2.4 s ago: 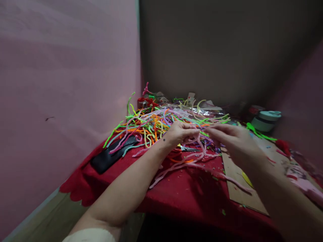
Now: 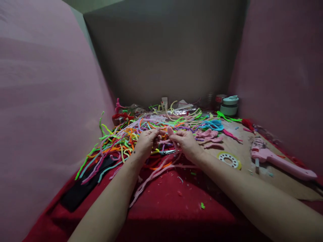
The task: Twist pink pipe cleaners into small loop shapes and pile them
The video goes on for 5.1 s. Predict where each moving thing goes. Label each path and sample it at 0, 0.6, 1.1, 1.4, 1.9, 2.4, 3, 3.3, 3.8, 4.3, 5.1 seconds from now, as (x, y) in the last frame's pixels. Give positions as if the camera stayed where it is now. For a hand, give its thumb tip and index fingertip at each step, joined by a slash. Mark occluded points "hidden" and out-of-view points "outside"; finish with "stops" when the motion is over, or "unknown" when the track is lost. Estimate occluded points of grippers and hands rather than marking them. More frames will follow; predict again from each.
pink pipe cleaner: (170, 132) (173, 133) (174, 132) (175, 132) (175, 129) (173, 133) (174, 133) (170, 136) (166, 139) (166, 141) (167, 143)
left hand: (161, 127)/(165, 133) (173, 139)/(171, 142) (174, 137)/(172, 142) (172, 135)/(170, 141) (170, 133)/(172, 135) (173, 137)/(171, 141) (175, 137)/(175, 139) (167, 131)/(168, 132) (167, 138)/(169, 138) stops
right hand: (171, 137)/(175, 144) (171, 131)/(176, 141) (172, 131)/(178, 140) (172, 132)/(176, 138) (173, 130)/(175, 135) (170, 132)/(174, 137) (170, 133)/(175, 138) (166, 136)/(171, 141) (164, 144)/(171, 149) (165, 144)/(165, 148) (165, 146)/(170, 150)

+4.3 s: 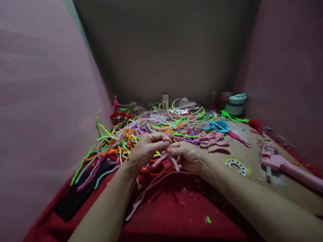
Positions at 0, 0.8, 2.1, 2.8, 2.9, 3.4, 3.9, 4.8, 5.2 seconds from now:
pink pipe cleaner: (168, 147) (169, 148) (171, 140) (172, 140) (172, 140) (172, 143) (170, 143) (166, 146) (172, 139)
left hand: (169, 143)/(169, 144) (169, 141)/(171, 143) (171, 142)/(169, 145) (171, 144)/(170, 143) (171, 144)/(170, 143) (171, 144)/(173, 148) (169, 145)/(167, 148) (163, 138)/(168, 150) (170, 149)/(169, 151)
right hand: (166, 151)/(167, 154) (166, 152)/(172, 157) (174, 139)/(172, 140) (171, 142)/(175, 149) (171, 142)/(175, 149) (173, 143)/(177, 145) (172, 143)/(173, 148) (170, 145)/(174, 151) (174, 143)/(180, 147)

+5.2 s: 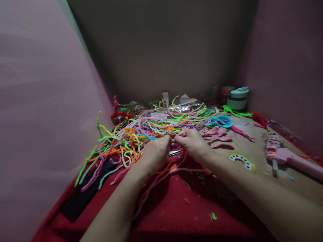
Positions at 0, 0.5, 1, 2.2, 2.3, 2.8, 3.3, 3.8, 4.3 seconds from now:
pink pipe cleaner: (173, 136) (176, 130) (182, 126) (176, 135) (177, 135) (216, 128) (213, 131) stops
pink pipe cleaner: (152, 184) (152, 184) (152, 184) (152, 184) (152, 184) (152, 184) (152, 184) (152, 184) (156, 176)
left hand: (172, 146)/(171, 148) (172, 138)/(173, 146) (173, 138)/(175, 140) (176, 143)/(172, 149) (174, 141)/(170, 147) (213, 128)/(207, 134) (202, 124)/(199, 126) (171, 152)/(167, 156) (173, 158)/(172, 161)
right hand: (176, 140)/(181, 144) (170, 135)/(174, 138) (176, 132)/(181, 137) (179, 126)/(179, 132) (180, 125)/(179, 130) (163, 171)/(165, 175) (163, 185)/(164, 186) (163, 219)/(166, 216) (162, 233)/(166, 231)

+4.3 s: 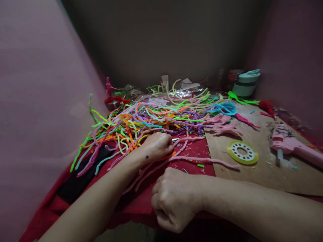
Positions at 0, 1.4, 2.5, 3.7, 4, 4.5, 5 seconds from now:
pink pipe cleaner: (154, 163) (184, 126) (193, 112) (188, 98) (178, 118) (168, 121) (160, 114)
left hand: (172, 146)/(171, 149) (175, 134)/(177, 140) (165, 129)/(165, 135) (157, 115)/(156, 113) (168, 117)/(171, 118) (171, 122)/(172, 125) (167, 120)/(166, 122)
right hand: (159, 217)/(163, 214) (193, 98)/(197, 100) (241, 66)/(237, 70) (202, 96)/(204, 92) (182, 112)/(180, 112) (168, 125)/(169, 133) (172, 129)/(169, 131)

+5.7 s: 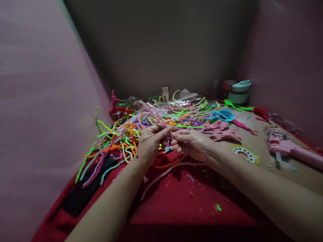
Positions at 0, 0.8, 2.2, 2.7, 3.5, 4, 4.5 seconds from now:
pink pipe cleaner: (163, 123) (166, 127) (175, 126) (175, 129) (175, 134) (175, 138) (169, 136)
left hand: (173, 129)/(170, 133) (174, 131)/(172, 136) (174, 130)/(171, 128) (172, 134)/(175, 133) (170, 138)/(170, 141) (172, 140)/(171, 144) (170, 135)/(168, 136)
right hand: (172, 137)/(172, 138) (172, 139)/(178, 145) (175, 132)/(177, 135) (175, 138)/(179, 141) (172, 142)/(179, 147) (175, 143)/(180, 147) (173, 138)/(172, 143)

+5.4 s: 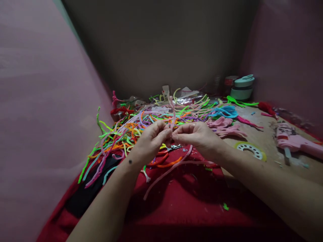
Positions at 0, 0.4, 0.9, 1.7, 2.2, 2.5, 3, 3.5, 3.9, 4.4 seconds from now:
pink pipe cleaner: (172, 128) (175, 132) (170, 135) (171, 137) (174, 139) (174, 139) (176, 136) (174, 138) (173, 139) (173, 135)
left hand: (172, 131)/(171, 136) (170, 136)/(171, 142) (170, 134)/(167, 141) (171, 131)/(168, 138) (171, 132)/(171, 135) (174, 132)/(171, 138) (176, 130)/(176, 133) (175, 129)/(173, 136) (172, 130)/(170, 135) (174, 129)/(173, 137)
right hand: (173, 137)/(174, 143) (173, 138)/(174, 143) (176, 134)/(175, 139) (172, 137)/(174, 144) (172, 142)/(174, 146) (173, 143)/(174, 146) (173, 140)/(176, 146) (172, 143)/(176, 149) stops

